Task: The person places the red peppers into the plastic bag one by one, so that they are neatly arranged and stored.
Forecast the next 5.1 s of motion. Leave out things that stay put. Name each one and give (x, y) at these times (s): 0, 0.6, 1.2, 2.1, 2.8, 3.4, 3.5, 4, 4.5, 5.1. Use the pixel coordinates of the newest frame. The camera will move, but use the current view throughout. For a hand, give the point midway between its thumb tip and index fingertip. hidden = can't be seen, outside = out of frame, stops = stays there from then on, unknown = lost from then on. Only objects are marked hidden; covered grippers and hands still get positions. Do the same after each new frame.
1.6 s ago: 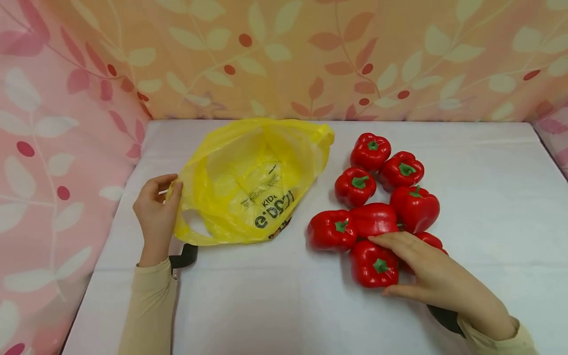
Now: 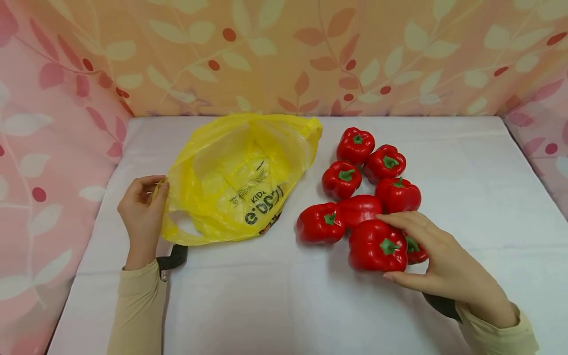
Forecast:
red bell pepper: (377, 247) (335, 222) (252, 198) (213, 168) stops
right hand: (380, 250) (335, 225) (253, 198) (211, 164) (215, 167) (215, 169) (215, 168) (218, 168) (227, 192) (274, 222)

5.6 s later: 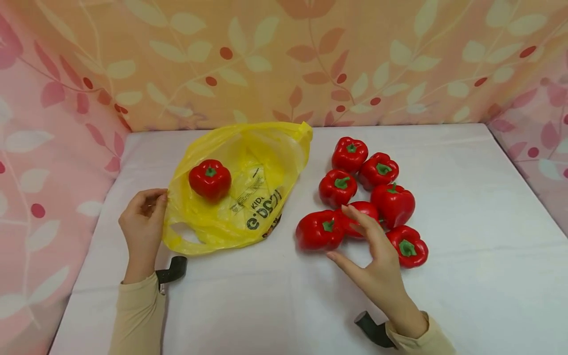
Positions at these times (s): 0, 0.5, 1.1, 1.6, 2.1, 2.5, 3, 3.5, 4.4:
red bell pepper: (407, 247) (407, 247) (407, 247) (402, 246) (403, 248) (410, 243) (396, 211) (340, 188) (262, 159)
right hand: (337, 232) (403, 233) (414, 241) (405, 248) (405, 247) (413, 241) (397, 213) (342, 185) (259, 155)

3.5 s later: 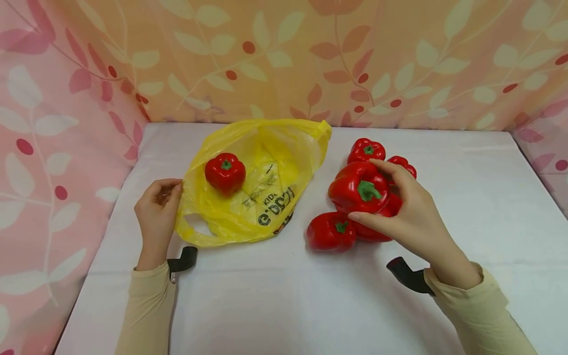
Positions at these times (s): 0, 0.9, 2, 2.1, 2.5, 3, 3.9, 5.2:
red bell pepper: (359, 189) (279, 155) (258, 148) (259, 149) (258, 150) (255, 149) (253, 157) (241, 151)
right hand: (360, 186) (277, 151) (260, 143) (261, 144) (259, 145) (256, 145) (258, 156) (252, 154)

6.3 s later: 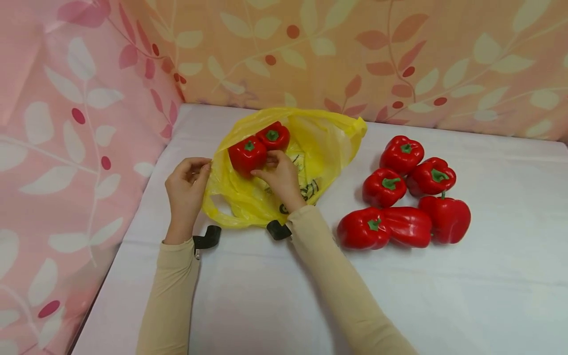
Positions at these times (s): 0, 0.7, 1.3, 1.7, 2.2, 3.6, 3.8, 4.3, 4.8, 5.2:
red bell pepper: (363, 229) (363, 229) (363, 229) (363, 229) (363, 229) (361, 227) (360, 227) (353, 225) (347, 224) (343, 225)
right hand: (258, 162) (272, 182) (342, 220) (383, 224) (384, 226) (366, 229) (364, 229) (360, 230) (354, 232) (351, 231)

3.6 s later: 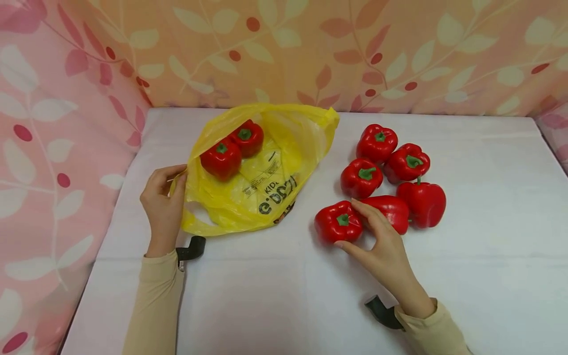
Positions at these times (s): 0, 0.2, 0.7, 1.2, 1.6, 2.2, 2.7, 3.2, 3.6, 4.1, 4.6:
red bell pepper: (338, 222) (337, 221) (330, 220) (325, 220) (320, 221) (285, 200) (249, 178) (242, 180) (236, 178) (233, 177) (232, 175)
right hand: (344, 223) (342, 223) (339, 224) (334, 226) (329, 226) (295, 202) (258, 177) (248, 179) (242, 176) stops

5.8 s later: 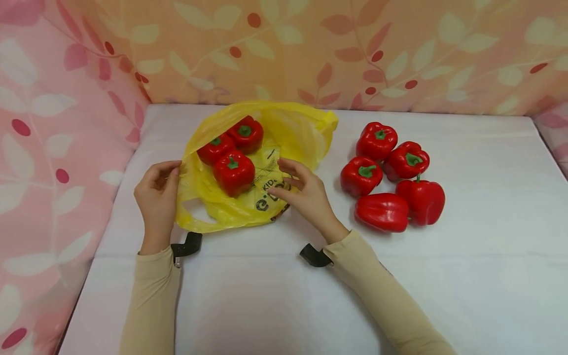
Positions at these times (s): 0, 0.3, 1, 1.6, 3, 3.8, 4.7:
right hand: (272, 173) (290, 176) (359, 162) (375, 163) (368, 172) (362, 177) (370, 166)

